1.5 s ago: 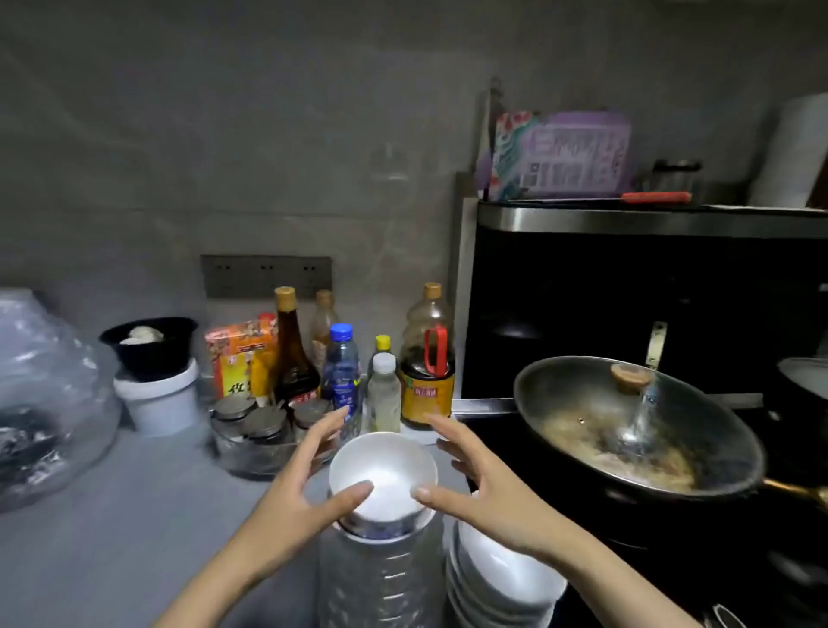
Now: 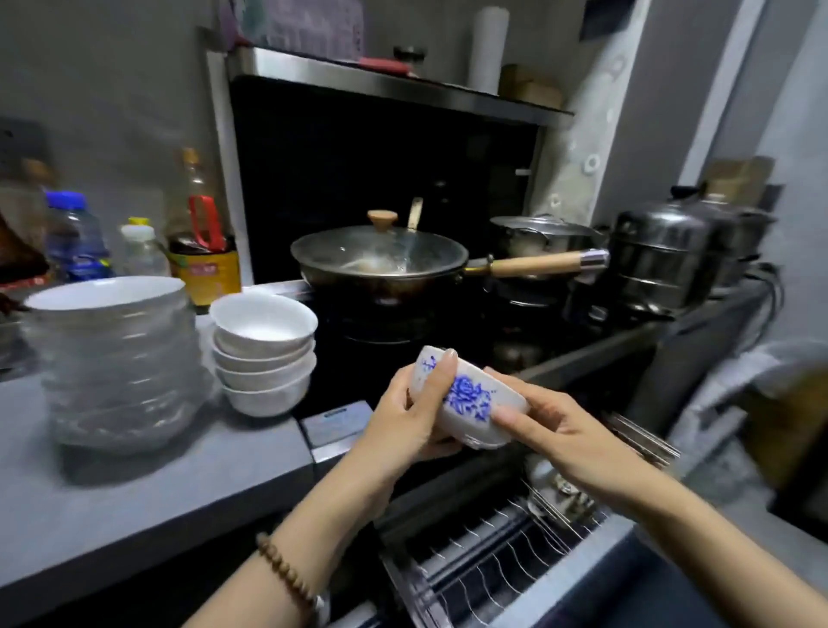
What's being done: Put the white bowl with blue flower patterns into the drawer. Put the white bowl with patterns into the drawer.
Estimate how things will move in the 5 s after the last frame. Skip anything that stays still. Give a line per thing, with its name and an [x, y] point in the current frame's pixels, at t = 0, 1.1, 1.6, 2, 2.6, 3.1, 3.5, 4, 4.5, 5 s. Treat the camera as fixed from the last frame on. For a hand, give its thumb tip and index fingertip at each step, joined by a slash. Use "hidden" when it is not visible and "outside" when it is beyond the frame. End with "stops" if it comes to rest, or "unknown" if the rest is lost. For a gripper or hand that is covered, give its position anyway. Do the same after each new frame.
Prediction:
white bowl with blue flowers: [466, 399] [501, 513] [496, 521] [497, 520] [497, 499] stops
left hand: [458, 362]/[462, 368] [501, 471]/[502, 498] [504, 476]/[481, 486] [497, 490]/[482, 488] [502, 471]/[488, 468] [454, 394]/[444, 366] [184, 288]/[182, 248] [82, 316]/[65, 276] [91, 302]/[70, 267] [65, 282]/[61, 246]
right hand: [483, 408]/[460, 390] [505, 478]/[504, 481] [503, 486]/[499, 488] [506, 489]/[504, 490] [544, 459]/[539, 449] [485, 386]/[475, 359] [292, 303]/[295, 269] [136, 296]/[141, 265] [128, 301]/[140, 278] [127, 272]/[131, 247]

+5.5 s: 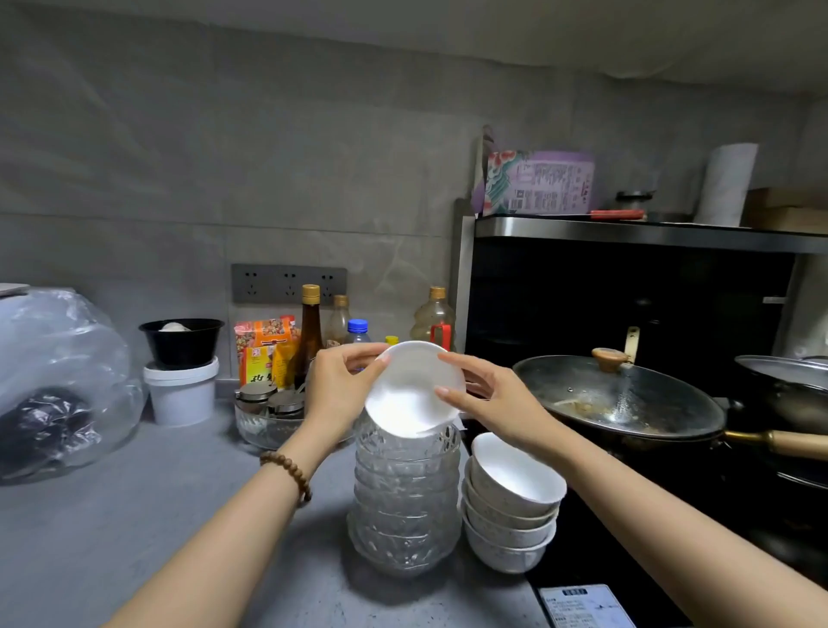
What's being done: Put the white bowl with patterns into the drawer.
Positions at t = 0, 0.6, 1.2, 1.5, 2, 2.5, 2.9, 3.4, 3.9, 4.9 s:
white bowl with faint patterns: [414, 390] [618, 463] outside outside outside outside outside outside outside outside
left hand: [390, 356]/[389, 343] [554, 356]/[575, 387] outside outside outside outside outside outside outside [413, 440]/[389, 402]
right hand: [434, 391]/[435, 349] [672, 491]/[664, 508] outside outside outside outside outside outside outside [493, 489]/[501, 431]

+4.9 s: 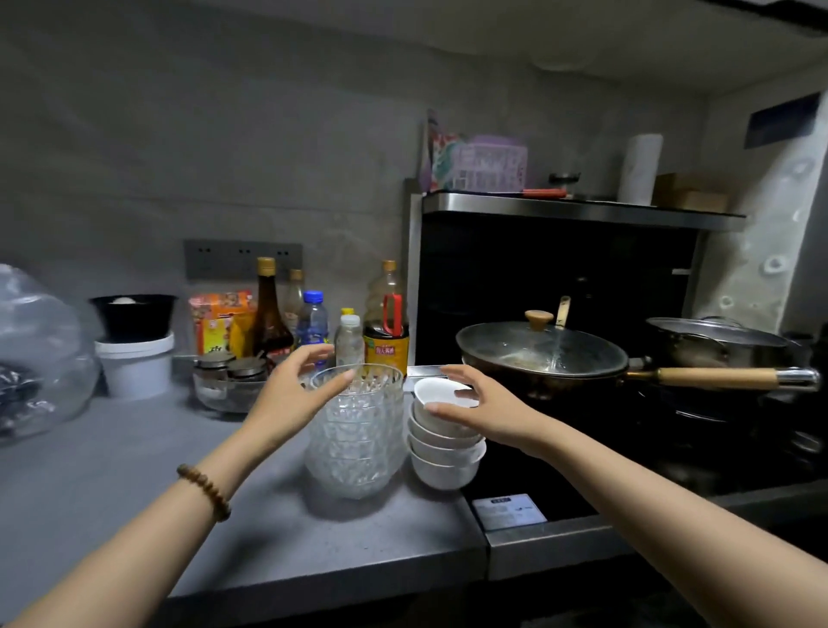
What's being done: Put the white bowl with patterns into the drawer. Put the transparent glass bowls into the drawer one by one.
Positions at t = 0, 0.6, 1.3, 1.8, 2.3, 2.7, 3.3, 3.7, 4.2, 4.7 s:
transparent glass bowl: [357, 387] [356, 390] [422, 352] [666, 535] outside outside outside stops
left hand: [358, 372]/[339, 346] [362, 397]/[328, 362] [420, 320]/[405, 315] [680, 507]/[676, 520] outside outside outside outside outside outside/[617, 626]
right hand: [425, 407]/[436, 367] [373, 399]/[378, 373] [446, 354]/[452, 366] [696, 543]/[664, 537] outside outside outside outside outside [671, 620]/[655, 587]

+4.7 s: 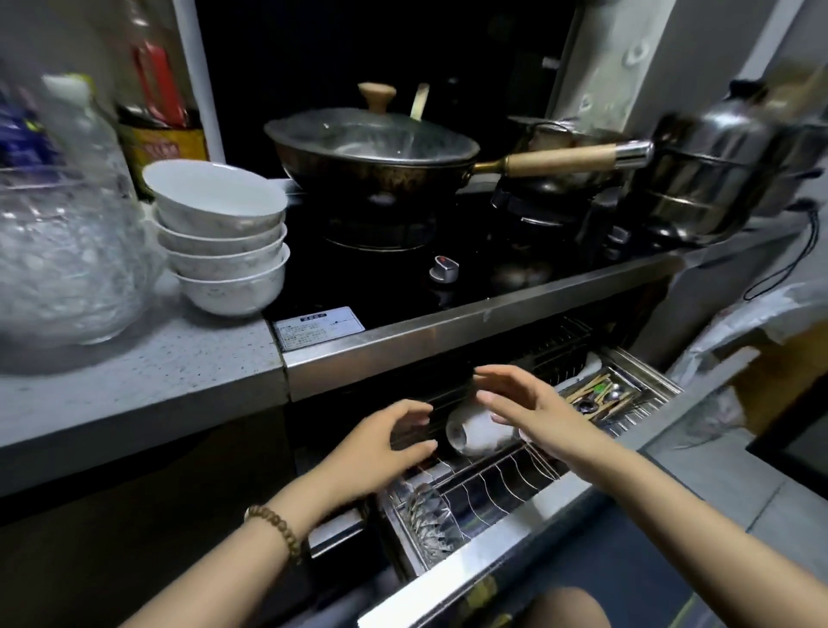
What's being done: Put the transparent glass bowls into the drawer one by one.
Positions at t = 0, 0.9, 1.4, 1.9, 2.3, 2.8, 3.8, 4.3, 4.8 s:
transparent glass bowl: [62, 207] [62, 207] [58, 210] outside [46, 52] [461, 283] [475, 469] [450, 508] [445, 508]
left hand: [434, 445]/[435, 412] outside outside outside outside [458, 224]/[435, 222] [450, 484]/[426, 448] [449, 507]/[427, 473] [450, 507]/[432, 467]
right hand: [478, 398]/[470, 373] [97, 183]/[107, 141] [14, 208]/[40, 211] outside outside [470, 245]/[431, 242] [467, 446]/[465, 449] [443, 477]/[445, 481] [446, 486]/[445, 495]

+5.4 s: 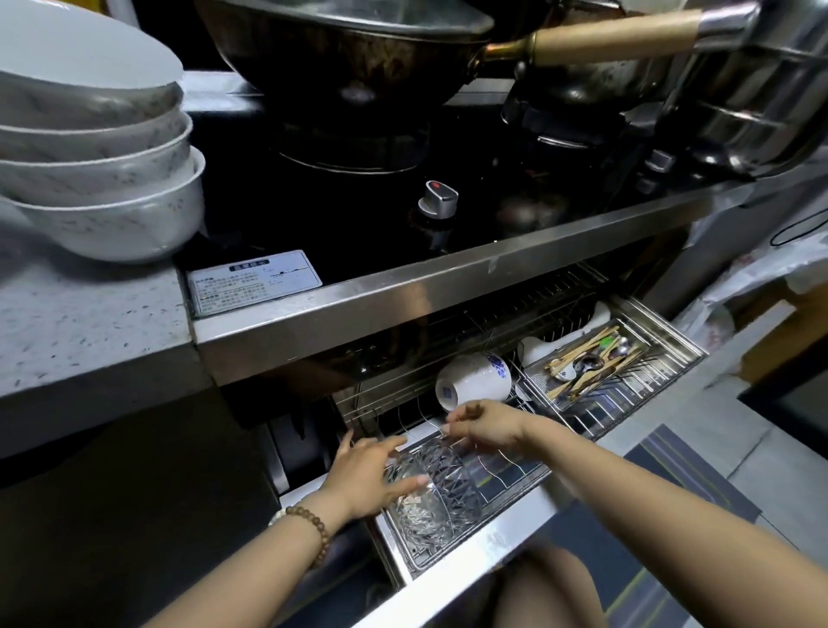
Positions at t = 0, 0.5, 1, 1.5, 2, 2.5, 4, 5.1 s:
transparent glass bowl: outside outside outside outside outside hidden [504, 413] [469, 469]
left hand: [435, 474]/[412, 435] [407, 410]/[408, 377] outside outside outside unknown
right hand: [440, 429]/[445, 429] [462, 351]/[443, 323] [16, 109]/[41, 26] outside outside unknown

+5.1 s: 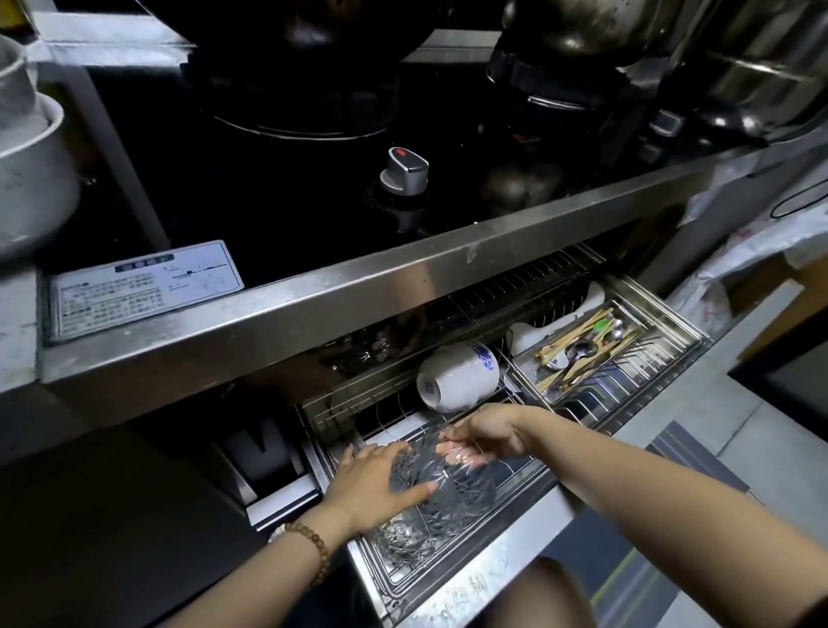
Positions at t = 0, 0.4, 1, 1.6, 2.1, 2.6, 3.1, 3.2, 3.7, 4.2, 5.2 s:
transparent glass bowl: hidden hidden hidden hidden hidden hidden hidden hidden hidden [563, 378] [483, 433]
left hand: [440, 484]/[413, 441] [440, 485]/[413, 440] [436, 439]/[427, 403] unknown
right hand: [447, 435]/[438, 443] [445, 446]/[441, 452] [483, 363]/[473, 346] unknown

